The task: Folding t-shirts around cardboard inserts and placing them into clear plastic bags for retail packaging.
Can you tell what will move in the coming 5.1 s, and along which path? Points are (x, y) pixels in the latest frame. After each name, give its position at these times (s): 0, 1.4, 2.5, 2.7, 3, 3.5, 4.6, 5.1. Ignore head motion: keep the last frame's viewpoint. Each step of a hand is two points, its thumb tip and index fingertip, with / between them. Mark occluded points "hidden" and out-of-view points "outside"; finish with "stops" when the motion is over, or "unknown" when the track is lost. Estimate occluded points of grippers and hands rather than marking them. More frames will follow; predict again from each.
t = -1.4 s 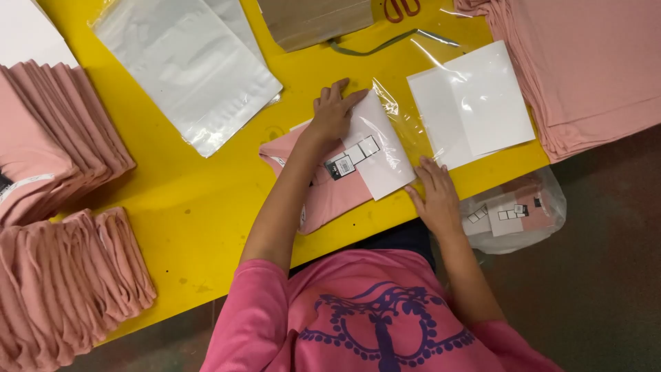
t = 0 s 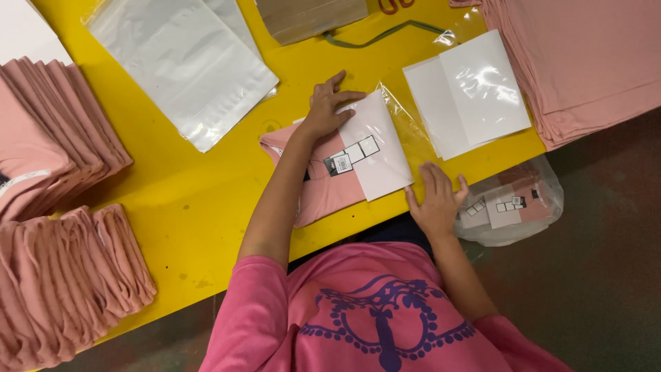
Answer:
left hand: (351, 111)/(362, 95) (402, 187)/(410, 165) (392, 194)/(396, 174) (391, 195)/(396, 176) (394, 197)/(392, 189) (389, 204)/(386, 201) (394, 202)/(393, 194) (385, 179)/(382, 149)
right hand: (407, 184)/(422, 168) (409, 187)/(410, 183) (400, 194)/(416, 178) (403, 195)/(415, 182) (403, 195)/(414, 181) (429, 189)/(425, 180) (415, 184)/(414, 164) (398, 193)/(414, 166)

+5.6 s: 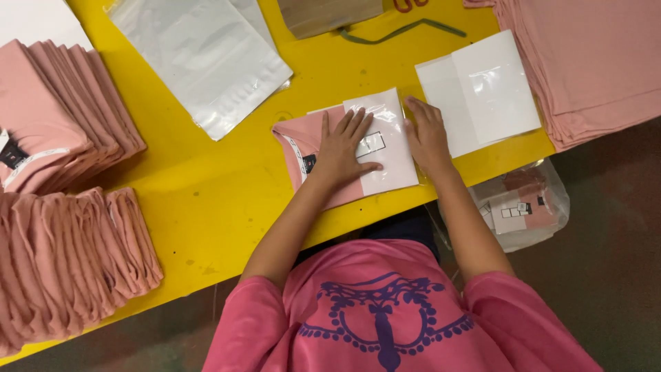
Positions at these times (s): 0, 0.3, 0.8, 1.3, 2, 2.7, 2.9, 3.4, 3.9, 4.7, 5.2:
folded pink t-shirt with white insert: (346, 148) (349, 150) (348, 150) (352, 169) (350, 173) (350, 171) (352, 169) (350, 171) (351, 173) (353, 176) (361, 181)
clear plastic bag: (429, 122) (430, 122) (426, 117) (332, 107) (328, 113) (327, 111) (329, 111) (327, 110) (328, 113) (333, 120) (347, 129)
left hand: (384, 169)/(372, 115) (374, 173)/(357, 118) (310, 126)/(310, 112) (324, 224)/(322, 209) (315, 189)/(313, 175) (308, 190)/(292, 178) (310, 179)/(307, 177) (319, 175)/(314, 173) (326, 185)/(325, 185) (322, 193)/(326, 185) (331, 202)/(335, 197)
right hand: (407, 119)/(406, 99) (388, 121)/(390, 98) (390, 200)/(393, 186) (389, 165)/(394, 146) (371, 197)/(362, 177) (390, 167)/(392, 147) (387, 161)/(387, 144) (381, 159)/(386, 138) (375, 161)/(382, 135) (390, 162)/(387, 157) (406, 180)/(402, 179)

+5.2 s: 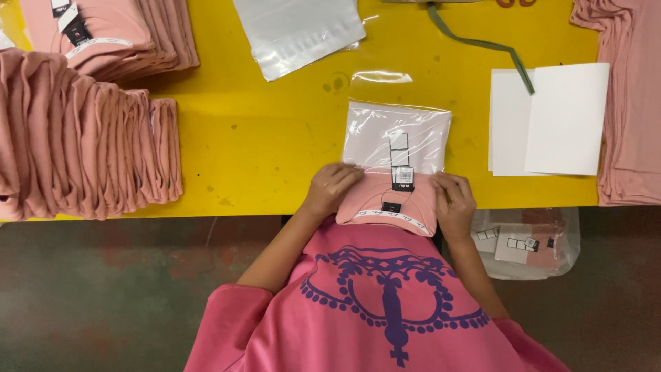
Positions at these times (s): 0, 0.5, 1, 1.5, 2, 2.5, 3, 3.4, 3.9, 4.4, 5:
clear plastic bag: (399, 112) (403, 138) (402, 147) (398, 150) (397, 154) (392, 152) stops
left hand: (357, 178)/(363, 175) (361, 212)/(364, 207) (388, 215)/(394, 211) (406, 235)/(413, 191) (411, 231)/(415, 201) (395, 219)/(412, 196) (400, 221)/(412, 192) (413, 231)/(420, 195) (415, 174)/(420, 154) (421, 153)/(420, 150) (421, 154)/(422, 150)
right hand: (437, 182)/(434, 179) (432, 231)/(448, 217) (425, 236)/(438, 215) (430, 194)/(432, 188) (440, 186)/(434, 171) (430, 166)/(431, 165) (427, 157)/(426, 157) (429, 160)/(425, 152) (432, 172)/(429, 161) (430, 164)/(428, 158) (423, 157)/(427, 153)

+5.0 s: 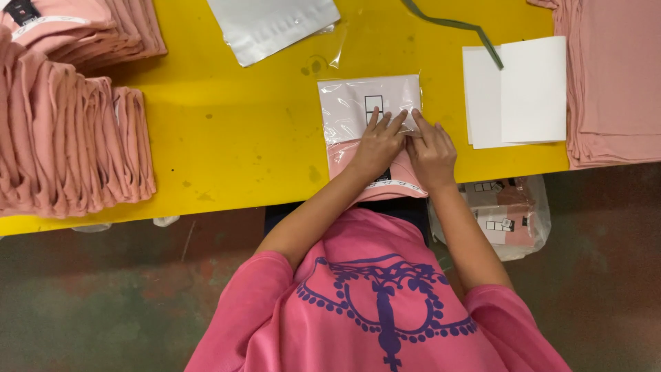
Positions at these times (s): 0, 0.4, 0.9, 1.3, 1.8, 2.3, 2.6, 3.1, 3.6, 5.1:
folded pink t-shirt with white insert: (373, 137) (373, 135) (373, 133) (379, 129) (398, 112) (394, 108) (395, 110) (394, 108) (399, 118) (395, 129)
clear plastic bag: (373, 134) (374, 133) (373, 133) (380, 133) (399, 132) (395, 130) (394, 124) (397, 124) (401, 128) (400, 143)
left hand: (404, 132)/(405, 127) (400, 144)/(403, 141) (382, 164)/(395, 158) (404, 196)/(418, 189) (441, 227)/(462, 224) (394, 99)/(403, 74) (385, 87)/(387, 58) (445, 227)/(459, 174) (436, 210)/(445, 210) (411, 115)/(411, 84)
right hand: (407, 133)/(410, 129) (414, 144)/(413, 140) (389, 197)/(379, 191) (401, 193)/(397, 187) (416, 166)/(410, 168) (412, 181)/(423, 177) (406, 180)/(411, 178) (404, 181)/(413, 166) (405, 172)/(419, 140) (435, 117)/(436, 94)

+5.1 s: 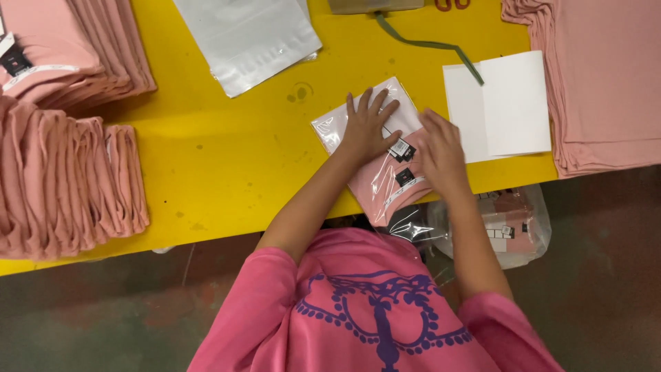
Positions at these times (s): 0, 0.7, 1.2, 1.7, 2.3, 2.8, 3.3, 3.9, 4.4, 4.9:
folded pink t-shirt with white insert: (382, 151) (381, 149) (378, 149) (358, 97) (350, 104) (350, 104) (350, 104) (350, 104) (353, 108) (346, 121)
clear plastic bag: (389, 162) (391, 160) (386, 159) (366, 113) (362, 118) (360, 120) (362, 121) (363, 126) (359, 121) (353, 128)
left hand: (399, 134)/(397, 104) (392, 114)/(373, 87) (355, 181)/(346, 173) (368, 115)/(373, 85) (339, 214)/(334, 196) (322, 211)/(324, 190) (333, 199)/(322, 183) (303, 183)/(292, 160) (325, 189)/(347, 178) (320, 190)/(336, 178)
right hand: (420, 138)/(420, 115) (389, 99)/(394, 72) (368, 166)/(373, 136) (436, 120)/(441, 101) (349, 206)/(345, 190) (337, 210)/(338, 205) (349, 217)/(353, 212) (453, 263)/(457, 263) (412, 180)/(393, 167) (421, 174)/(406, 163)

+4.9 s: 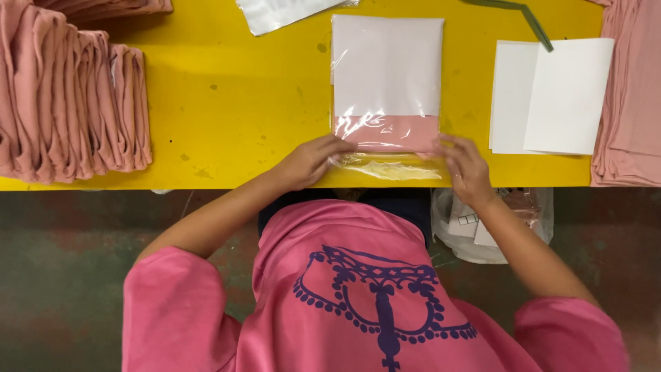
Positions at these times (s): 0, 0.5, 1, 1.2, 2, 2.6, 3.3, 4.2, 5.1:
folded pink t-shirt with white insert: (386, 85) (385, 79) (383, 71) (384, 69) (387, 60) (376, 68) (370, 63) (364, 61) (359, 62)
clear plastic bag: (386, 96) (386, 81) (385, 71) (386, 70) (388, 62) (378, 69) (374, 66) (368, 65) (362, 63)
left hand: (338, 158)/(357, 148) (338, 133)/(346, 137) (335, 101)/(341, 111) (333, 96)/(336, 104) (333, 86)/(334, 91) (322, 85)/(321, 92) (318, 87)/(319, 94) (310, 80)/(311, 89) (306, 80)/(307, 91)
right hand: (448, 158)/(434, 145) (451, 129)/(432, 128) (453, 95)/(435, 104) (451, 94)/(436, 105) (438, 88)/(440, 102) (458, 77)/(461, 78) (417, 55)/(414, 45) (416, 130)/(414, 135) (376, 108)/(413, 68)

